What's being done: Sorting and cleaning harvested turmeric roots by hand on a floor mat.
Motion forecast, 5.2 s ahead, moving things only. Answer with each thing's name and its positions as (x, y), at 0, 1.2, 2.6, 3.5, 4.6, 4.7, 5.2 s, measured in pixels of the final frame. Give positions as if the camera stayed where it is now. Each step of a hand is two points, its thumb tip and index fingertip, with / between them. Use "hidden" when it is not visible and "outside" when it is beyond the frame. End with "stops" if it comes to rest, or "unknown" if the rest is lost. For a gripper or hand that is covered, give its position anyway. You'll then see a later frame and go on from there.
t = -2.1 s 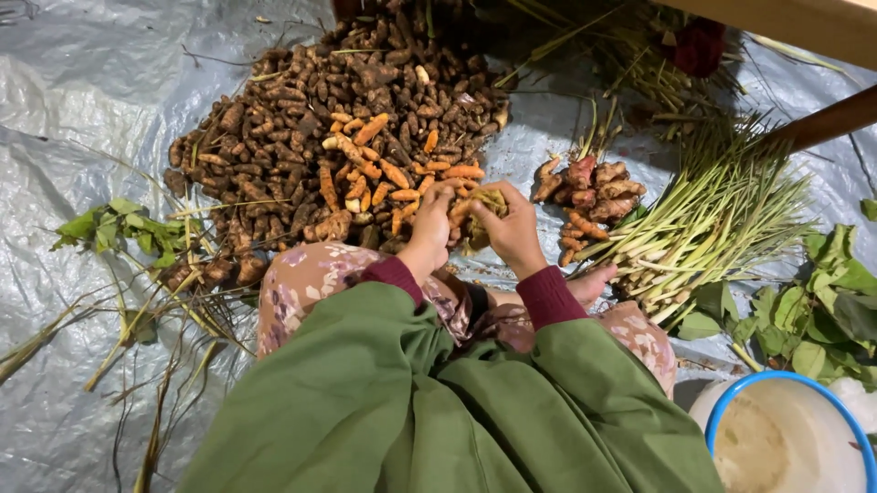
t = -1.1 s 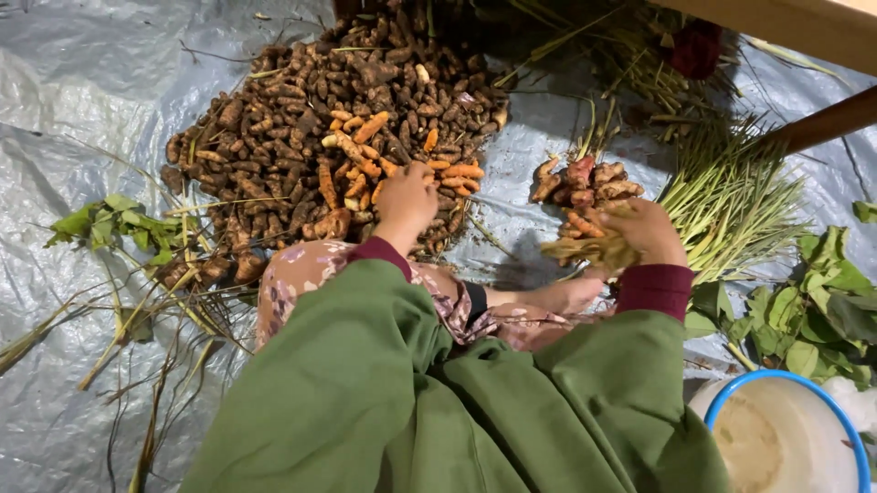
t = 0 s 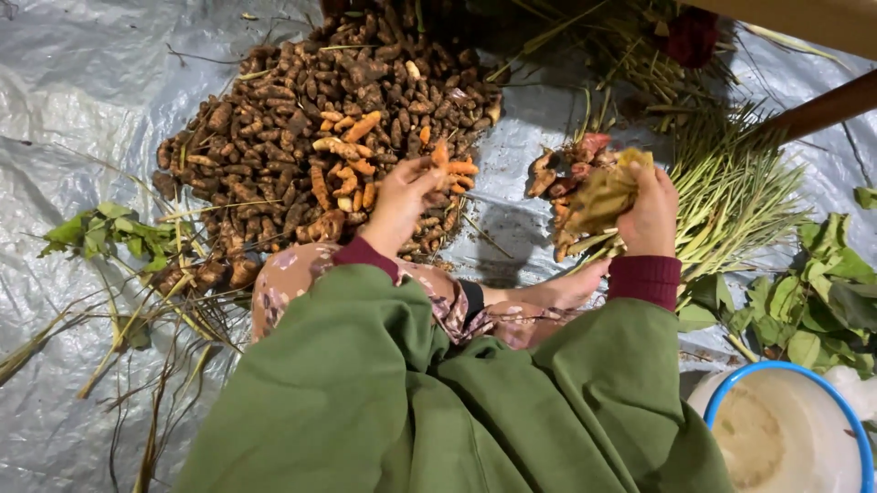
yellow-stained wiping cloth: (600, 200) (478, 201) (489, 214) (484, 217) (486, 213) (478, 202) (475, 212)
long orange turmeric root: (440, 155) (456, 198) (468, 206) (463, 213) (470, 193) (460, 203) (473, 212)
left hand: (442, 172)/(436, 166) (471, 198)/(469, 203) (479, 204)/(485, 206) (456, 188)/(460, 203) (461, 185)/(465, 195) (458, 192)/(469, 199) (459, 195)/(468, 207)
right hand: (638, 160)/(639, 156) (464, 200)/(469, 176) (485, 181)/(498, 197) (484, 176)/(484, 185) (499, 172)/(482, 165) (462, 197)/(471, 164) (460, 207)/(464, 186)

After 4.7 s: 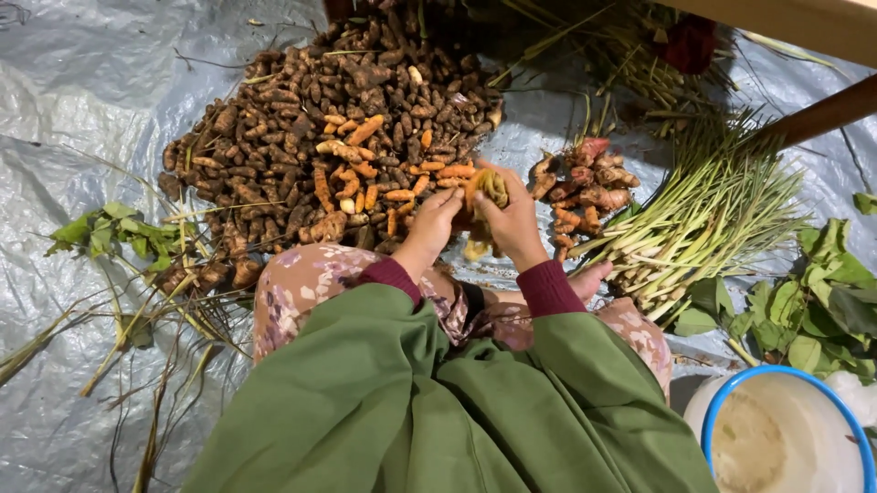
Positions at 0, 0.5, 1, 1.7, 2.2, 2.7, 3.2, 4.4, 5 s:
yellow-stained wiping cloth: (484, 203) (481, 213) (520, 248) (617, 244) (624, 216) (482, 226) (520, 251) (499, 221) (498, 221)
long orange turmeric root: (466, 203) (479, 212) (490, 220) hidden hidden hidden hidden hidden hidden
slim orange turmeric root: (392, 220) (392, 220) (392, 220) (415, 200) (430, 188) (468, 221) (485, 213) (485, 219) (478, 214)
left hand: (464, 192)/(475, 199) (464, 196)/(474, 208) (494, 230)/(493, 190) (411, 201)/(390, 204) (443, 191)/(440, 183) (475, 223)/(478, 218) (482, 216)/(482, 210) (492, 228)/(493, 221) (483, 217)/(487, 212)
right hand: (468, 197)/(477, 164) (465, 207)/(470, 186) (508, 216)/(515, 216) (605, 222)/(626, 210) (662, 188)/(647, 187) (476, 214)/(480, 202) (528, 223)/(527, 221) (508, 199)/(501, 197) (491, 209)/(494, 200)

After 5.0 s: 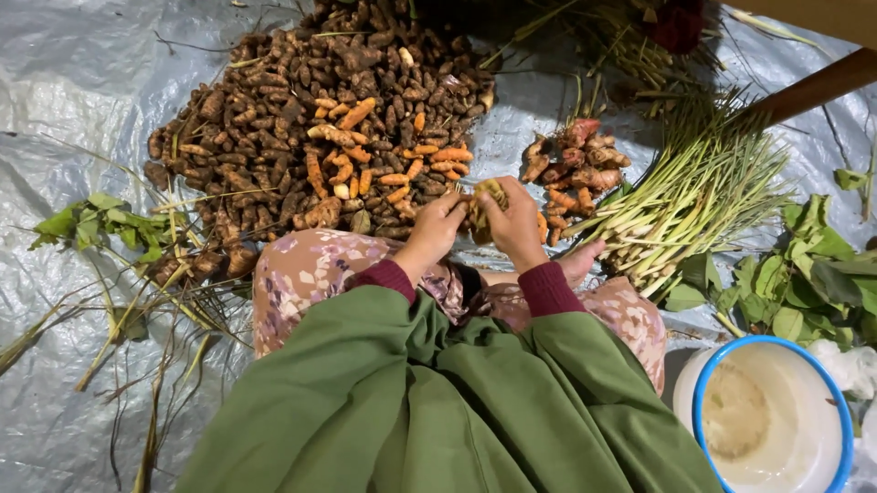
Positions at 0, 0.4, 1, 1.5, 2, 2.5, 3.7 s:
yellow-stained wiping cloth: (484, 208) (485, 214) (504, 249) (532, 225) (479, 231) (472, 224) (533, 215)
left hand: (468, 205)/(473, 200) (467, 206)/(471, 197) (460, 204)/(463, 195) (464, 205)/(465, 197) (471, 219)/(474, 210) (462, 201)/(459, 185) (448, 197)/(445, 187)
right hand: (477, 197)/(479, 188) (478, 198)/(481, 179) (527, 221)/(548, 221) (567, 192)/(593, 183) (477, 191)/(474, 193) (463, 205)/(472, 175) (590, 176)/(590, 179)

